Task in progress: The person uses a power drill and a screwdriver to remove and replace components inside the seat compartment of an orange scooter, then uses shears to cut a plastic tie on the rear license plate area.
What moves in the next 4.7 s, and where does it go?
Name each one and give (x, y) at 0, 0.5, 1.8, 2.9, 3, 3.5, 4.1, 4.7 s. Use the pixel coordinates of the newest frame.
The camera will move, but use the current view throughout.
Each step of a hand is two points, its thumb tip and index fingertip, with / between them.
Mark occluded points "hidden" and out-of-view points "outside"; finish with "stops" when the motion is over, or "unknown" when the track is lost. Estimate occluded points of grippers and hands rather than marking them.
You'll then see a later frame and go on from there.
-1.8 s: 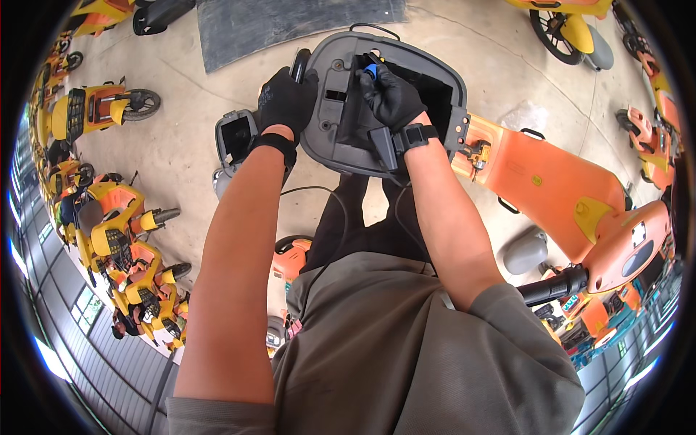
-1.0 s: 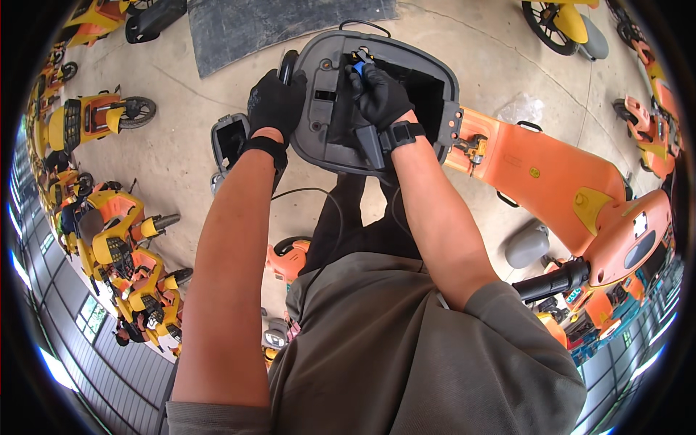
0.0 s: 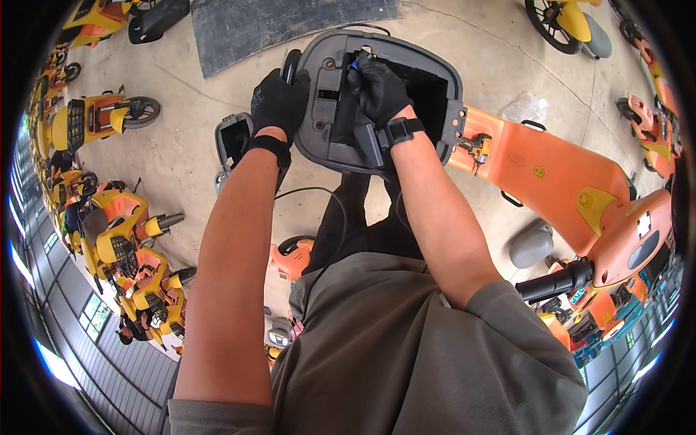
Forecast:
left hand: (305, 73)/(288, 85) (304, 74)/(287, 87) (305, 74)/(288, 85) (300, 90)/(288, 89) (330, 73)/(317, 78) (317, 73)/(305, 80) stops
right hand: (360, 67)/(354, 64) (354, 69)/(357, 73) (365, 55)/(355, 62) (346, 65)/(341, 57) (388, 71)/(384, 63) (369, 61)/(374, 72) (362, 67)/(366, 76) (371, 55)/(362, 72)

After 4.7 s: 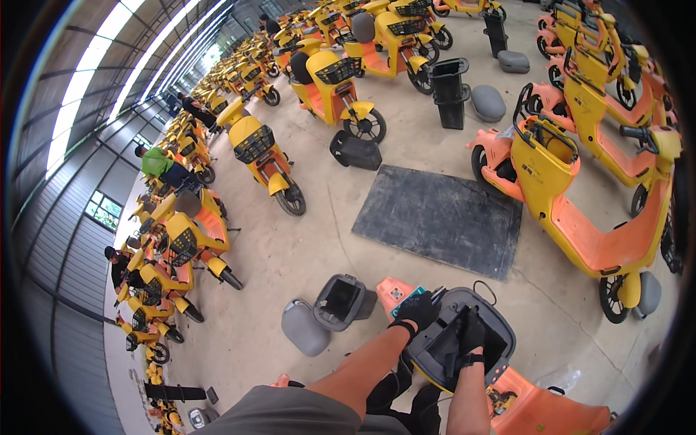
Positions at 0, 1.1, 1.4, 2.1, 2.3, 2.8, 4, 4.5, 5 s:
right hand: (474, 309)/(462, 317) (467, 311)/(460, 316) (463, 322)/(458, 325) (473, 309)/(461, 314) (471, 308)/(460, 313) (470, 308)/(461, 313) (518, 345)/(526, 350) (491, 366)/(487, 367) (499, 368)/(497, 367)

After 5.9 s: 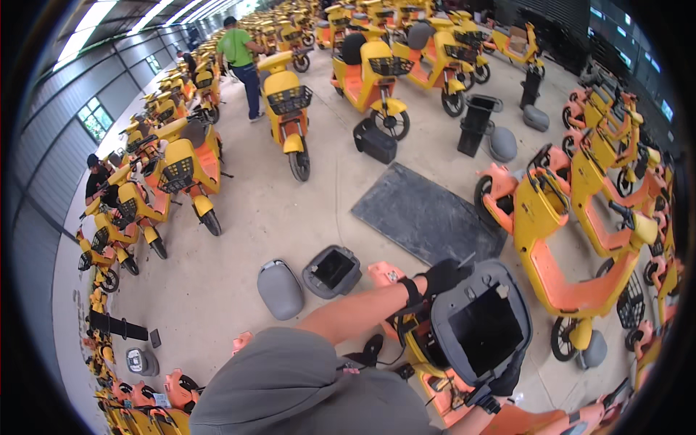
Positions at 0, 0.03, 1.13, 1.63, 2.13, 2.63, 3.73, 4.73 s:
gray plastic seat storage bin: (482, 324) (483, 323) (441, 162) stops
blue-handled scissors: (462, 263) (462, 264) (410, 308) (442, 297) (414, 288) (430, 340) (443, 268) (428, 256)
left hand: (467, 267)/(455, 273) (471, 270)/(459, 274) (416, 271)/(431, 283) (451, 304)/(463, 310) (424, 300)/(431, 302) (422, 354)/(420, 347) (449, 272)/(442, 270) (439, 265)/(428, 270)
right hand: (511, 357)/(518, 344) (513, 359)/(522, 346) (435, 321)/(430, 318) (450, 322)/(444, 322) (457, 337)/(453, 338) (441, 331)/(435, 334) (434, 426)/(431, 426) (444, 390)/(442, 395)

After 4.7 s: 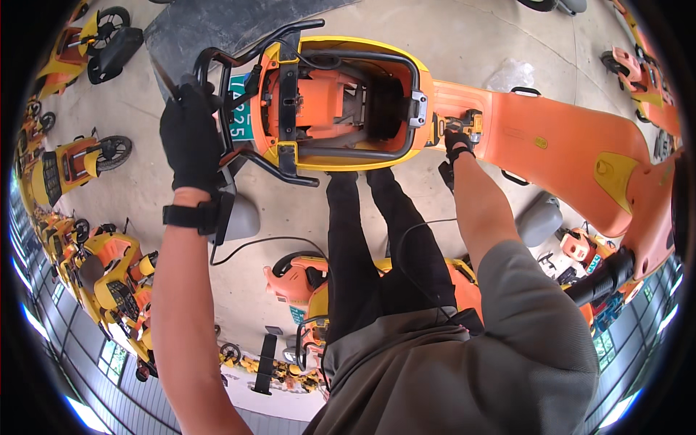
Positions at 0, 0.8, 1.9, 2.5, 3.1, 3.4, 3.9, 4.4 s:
blue-handled scissors: (174, 94) (143, 100) (208, 61) (218, 149) (159, 321) (148, 345) (183, 359) (193, 202)
yellow and black power drill: (465, 125) (476, 131) (462, 192) (385, 282) (301, 365) (319, 412) outside (360, 410)
left hand: (197, 79)/(210, 91) (172, 102)/(185, 95) (219, 65)/(229, 73) (222, 149)/(255, 139) (166, 354)/(197, 335) (165, 377)/(192, 366) (208, 399)/(226, 376) (174, 181)/(203, 187)
right hand: (447, 132)/(451, 137) (455, 118)/(448, 126) (436, 199)/(459, 203) (387, 276)/(411, 267) (326, 344)/(320, 322) (325, 370)/(310, 364) (333, 396)/(328, 395) (353, 369)/(355, 361)

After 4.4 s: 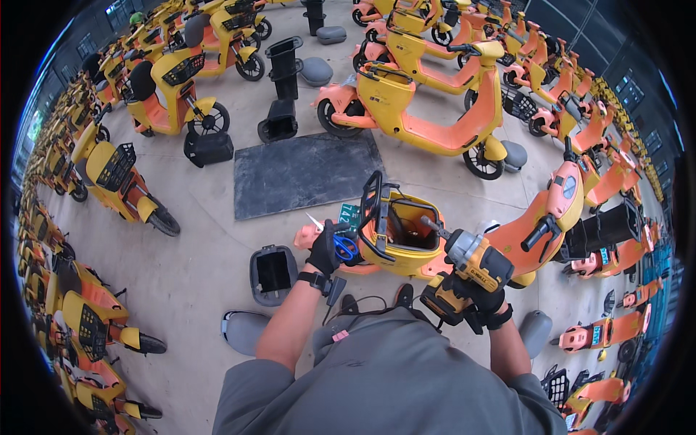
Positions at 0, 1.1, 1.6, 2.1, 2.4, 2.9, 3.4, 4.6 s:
blue-handled scissors: (333, 238) (331, 204) (360, 190) (375, 181) stops
yellow and black power drill: (474, 265) (452, 260) (419, 256) (409, 244) (407, 238) (395, 242) (396, 241) (403, 236)
left hand: (331, 219)/(349, 228) (342, 207)/(344, 213) (366, 191)/(355, 200) (376, 180)/(370, 191) (378, 181)/(372, 193) (375, 195)/(370, 193) (377, 185)/(375, 197) (377, 184)/(373, 195)
right hand: (456, 283)/(457, 262) (444, 274)/(441, 260) (416, 270)/(413, 256) (409, 259)/(412, 258) (409, 254)/(413, 254) (405, 258)/(408, 256) (409, 255)/(408, 255) (408, 250)/(410, 250)

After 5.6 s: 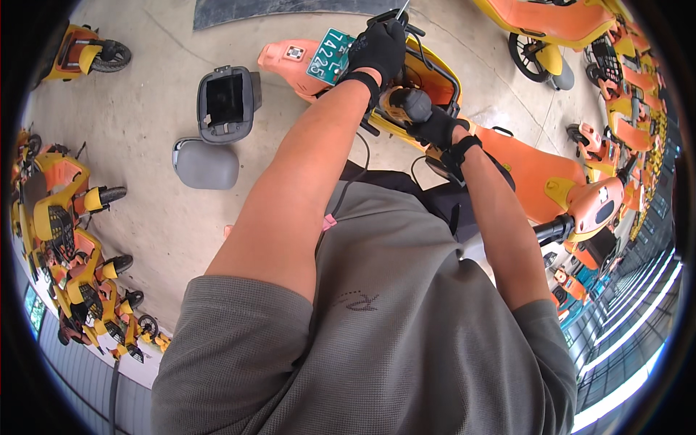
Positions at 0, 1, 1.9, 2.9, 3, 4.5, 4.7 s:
yellow and black power drill: (411, 107) (410, 108) (410, 110) (412, 117) (413, 117) (448, 149) (448, 148)
left hand: (396, 24)/(391, 34) (395, 24)/(389, 35) (396, 25)/(391, 35) (396, 25)/(388, 34) (396, 25)/(388, 34) (365, 100)/(367, 98) (367, 102)/(369, 99)
right hand: (408, 130)/(409, 125) (410, 132)/(411, 126) (412, 134)/(413, 127) (417, 139)/(416, 127) (417, 140)/(416, 126) (428, 150)/(432, 146) (427, 151)/(431, 147)

